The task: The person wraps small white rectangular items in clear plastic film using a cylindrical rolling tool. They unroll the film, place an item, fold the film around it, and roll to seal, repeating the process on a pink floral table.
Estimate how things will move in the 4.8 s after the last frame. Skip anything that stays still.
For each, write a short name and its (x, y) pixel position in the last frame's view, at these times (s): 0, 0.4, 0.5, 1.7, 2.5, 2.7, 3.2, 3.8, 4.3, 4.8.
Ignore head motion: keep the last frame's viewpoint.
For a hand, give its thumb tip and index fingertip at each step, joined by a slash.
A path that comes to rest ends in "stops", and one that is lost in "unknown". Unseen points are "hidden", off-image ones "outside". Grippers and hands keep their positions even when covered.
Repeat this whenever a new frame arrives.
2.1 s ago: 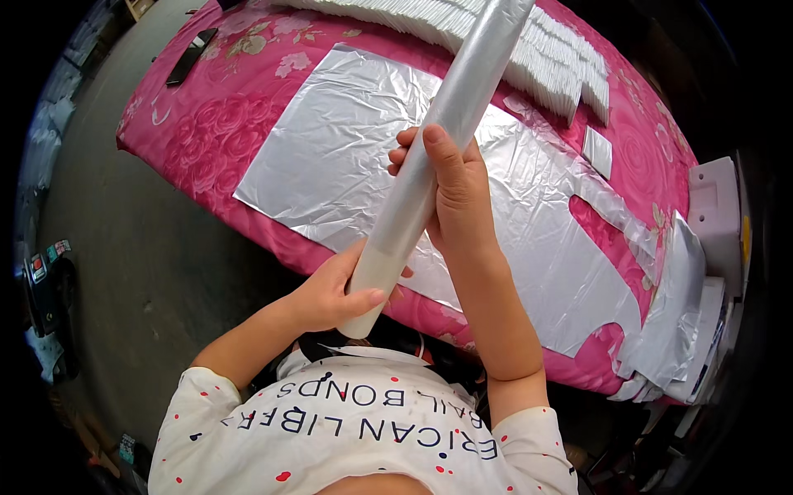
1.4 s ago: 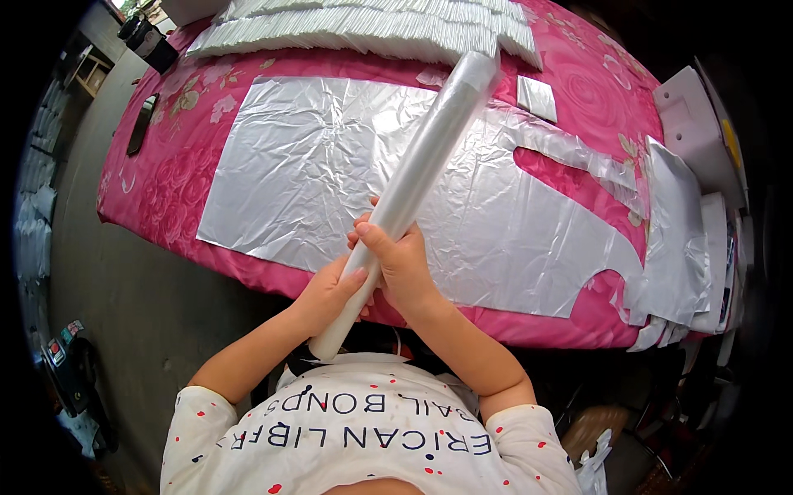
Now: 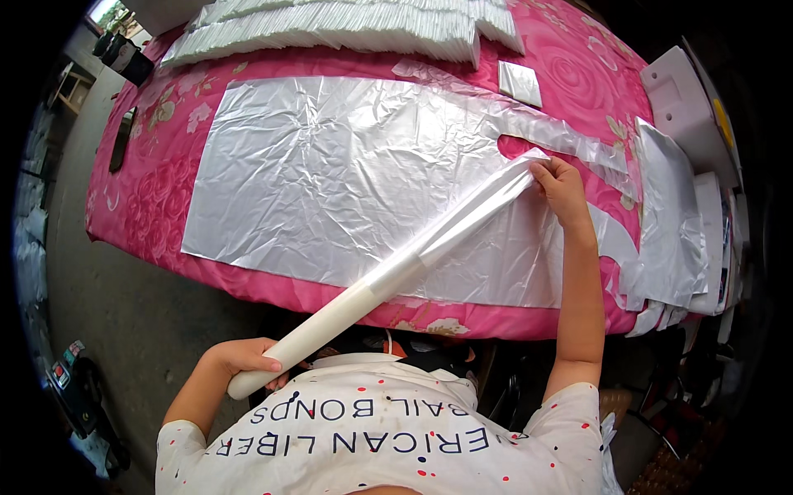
white plastic rolling tube: (347, 309) (399, 341) (429, 318) (445, 229) (435, 194) (448, 143) (444, 160) stops
white plastic apron: (456, 225) (471, 219) (447, 222) (434, 206) (426, 235) (426, 235) (426, 246) (433, 229) (432, 206) (432, 208)
left hand: (281, 370)/(303, 367) (306, 367)/(315, 343) (335, 330)/(344, 300) (420, 360)/(442, 303) (408, 332)/(441, 308) (406, 335)/(440, 314) (397, 335)/(425, 316) (404, 258)/(409, 215) (426, 303)/(423, 242) (400, 262)/(412, 245)
right hand: (531, 164)/(529, 168) (546, 159)/(543, 164) (525, 155)/(524, 162) (460, 254)/(457, 214) (458, 210)/(444, 178) (467, 159)/(454, 127) (438, 309)/(415, 278) (448, 244)/(442, 239) (441, 249)/(453, 227) (450, 239)/(441, 209)

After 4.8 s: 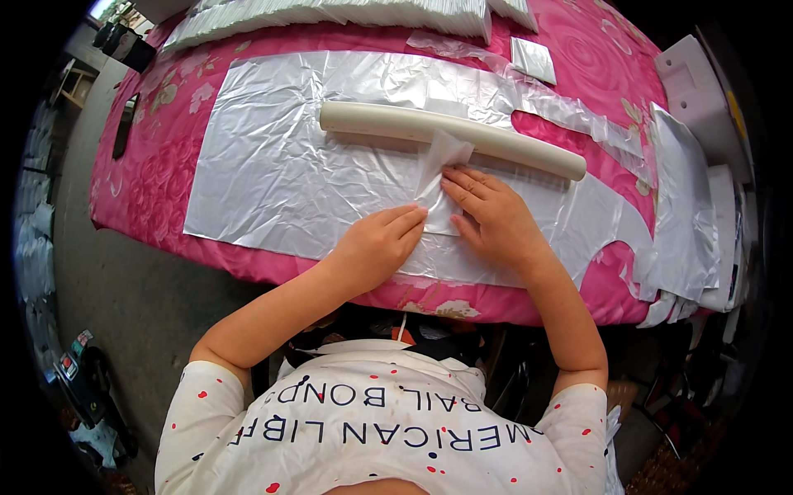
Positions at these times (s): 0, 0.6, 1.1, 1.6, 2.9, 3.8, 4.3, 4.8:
white plastic apron: (441, 186) (427, 245) (427, 211) (433, 204) hidden (556, 61) stops
long translucent plastic strip: (450, 47) (450, 47) (450, 47) (450, 47) (450, 47) (461, 57) (590, 95) hidden
left hand: (408, 241)/(421, 223) (398, 299)/(421, 264) (409, 224)/(393, 173) (443, 259)/(449, 198) (343, 313)/(353, 314) (356, 299)/(362, 275) (364, 312)/(373, 284) (379, 310)/(392, 286)
right hand: (460, 217)/(451, 185) (448, 272)/(435, 257) (448, 221)/(450, 226) (448, 212)/(454, 232) (326, 325)/(314, 277) (508, 78)/(520, 70) (613, 105)/(614, 109) (509, 157)/(517, 124)

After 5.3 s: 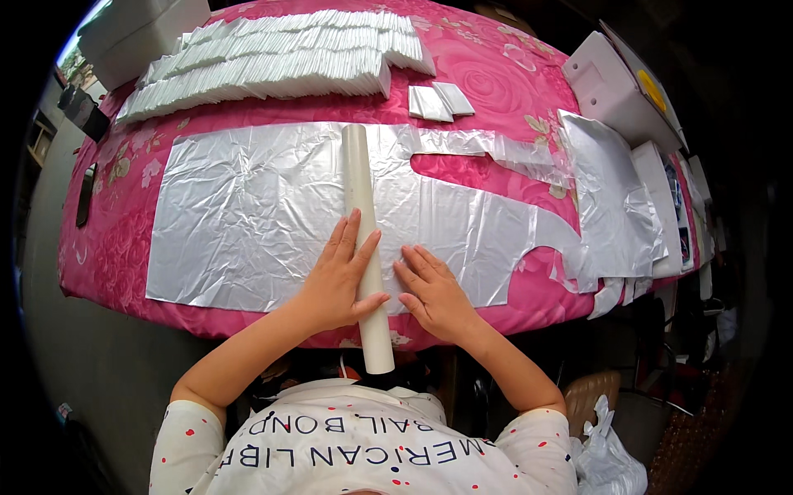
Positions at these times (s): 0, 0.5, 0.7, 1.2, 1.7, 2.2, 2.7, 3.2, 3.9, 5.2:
white plastic rolling tube: (365, 241) (385, 240) (388, 245) (390, 247) (386, 252) (404, 256) (397, 253) (397, 253) (397, 253) (233, 249)
white plastic apron: (325, 213) (325, 213) (327, 215) (322, 214) (307, 223) (299, 220) (299, 218) (294, 218) (299, 209) (279, 216)
left hand: (381, 294)/(377, 232) (403, 289)/(402, 234) (407, 296)/(405, 241) (390, 271)/(391, 251) (174, 209)/(175, 181) (377, 283)/(382, 238) (382, 287)/(384, 239) (378, 289)/(380, 240) (391, 291)/(384, 243) (155, 309)/(153, 271)
right hand: (404, 296)/(401, 262) (565, 246)/(572, 233) (564, 247)/(567, 245) (382, 340)/(382, 306) (374, 369)/(398, 357) (390, 376)/(397, 365) (402, 195)/(397, 214) (526, 122)/(512, 112) (202, 187)/(201, 175) (227, 358)/(203, 333)

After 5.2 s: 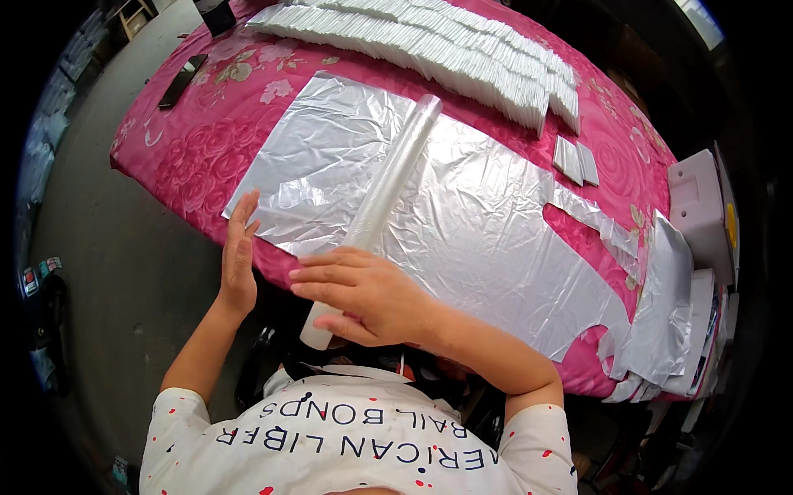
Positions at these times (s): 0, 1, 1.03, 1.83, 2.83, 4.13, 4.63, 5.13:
white plastic rolling tube: (372, 217) (355, 189) (368, 183) (407, 285) (369, 321) (475, 250) (552, 258) (501, 229)
white plastic apron: (384, 192) (368, 153) (384, 147) (429, 263) (492, 261) (486, 236) (474, 260) (462, 269)
left hand: (241, 238)/(247, 193) (298, 296)/(351, 279) (318, 297)/(349, 277) (354, 321)/(355, 339) (288, 371)/(300, 367) (422, 369)/(451, 321) (409, 362)/(462, 327) (423, 355)/(459, 339)
right hand: (318, 325)/(299, 289) (340, 148)/(353, 136) (348, 152)/(363, 138) (493, 200)/(490, 193) (574, 218)/(569, 222) (491, 269)/(502, 235) (554, 296)/(568, 264) (516, 254)/(517, 221)

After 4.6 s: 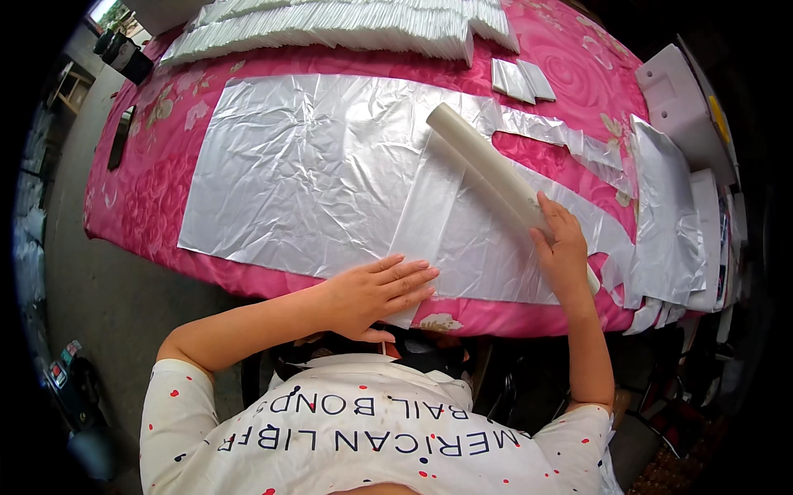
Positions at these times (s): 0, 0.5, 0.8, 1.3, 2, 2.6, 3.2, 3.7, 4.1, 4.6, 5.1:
white plastic rolling tube: (515, 192) (445, 175) (450, 128) stops
white plastic apron: (428, 217) (421, 229) (420, 226) (418, 235) (429, 192) (430, 192) (426, 242) (433, 222) (433, 209) (430, 209) (439, 210)
left hand: (390, 340)/(433, 291) (404, 329)/(437, 304) (395, 331)/(425, 310) (389, 305)/(417, 259) (422, 285)/(424, 221) (400, 251)/(411, 233) (392, 288)/(414, 263) (405, 242)/(403, 195) (413, 229)/(393, 180) (419, 227)/(415, 176) (452, 265)/(433, 181)
right hand: (531, 234)/(537, 194) (474, 197)/(461, 162) (475, 162)/(459, 132) (438, 276)/(425, 252) (440, 224)/(443, 226) (446, 233)/(441, 198) (451, 267)/(436, 251) (450, 233)/(444, 232) (446, 214)/(449, 229) (444, 211)/(449, 228) (444, 233)/(460, 231)

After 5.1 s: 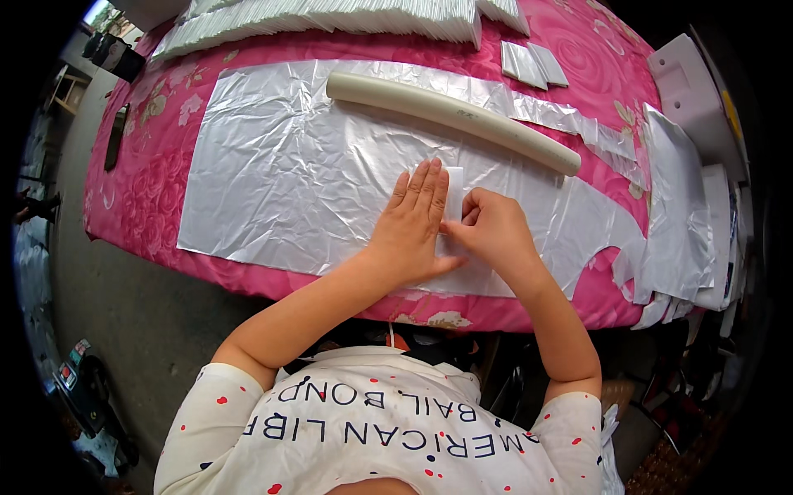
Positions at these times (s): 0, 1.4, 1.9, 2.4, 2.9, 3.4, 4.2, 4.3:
white plastic rolling tube: (458, 115) (458, 115) (458, 115) (450, 181) (500, 220) (503, 223) stops
white plastic apron: (446, 198) (524, 63) stops
white plastic apron: (369, 168) (369, 168) (369, 168) (369, 168) (369, 168) (369, 168) (413, 173) (411, 174)
left hand: (460, 257)/(440, 169) (346, 318)/(350, 307) (349, 313)/(356, 303) (422, 277)/(428, 212) (488, 300)/(503, 228) (494, 300)/(512, 232) (506, 296)/(525, 234) (524, 282)/(531, 233)
right hand: (452, 224)/(468, 221) (452, 190)/(453, 185) (554, 70)/(564, 65) (492, 255)/(495, 213) (618, 239)/(629, 224) (560, 235)/(571, 216) (596, 246)/(605, 249) (541, 264)/(554, 258)

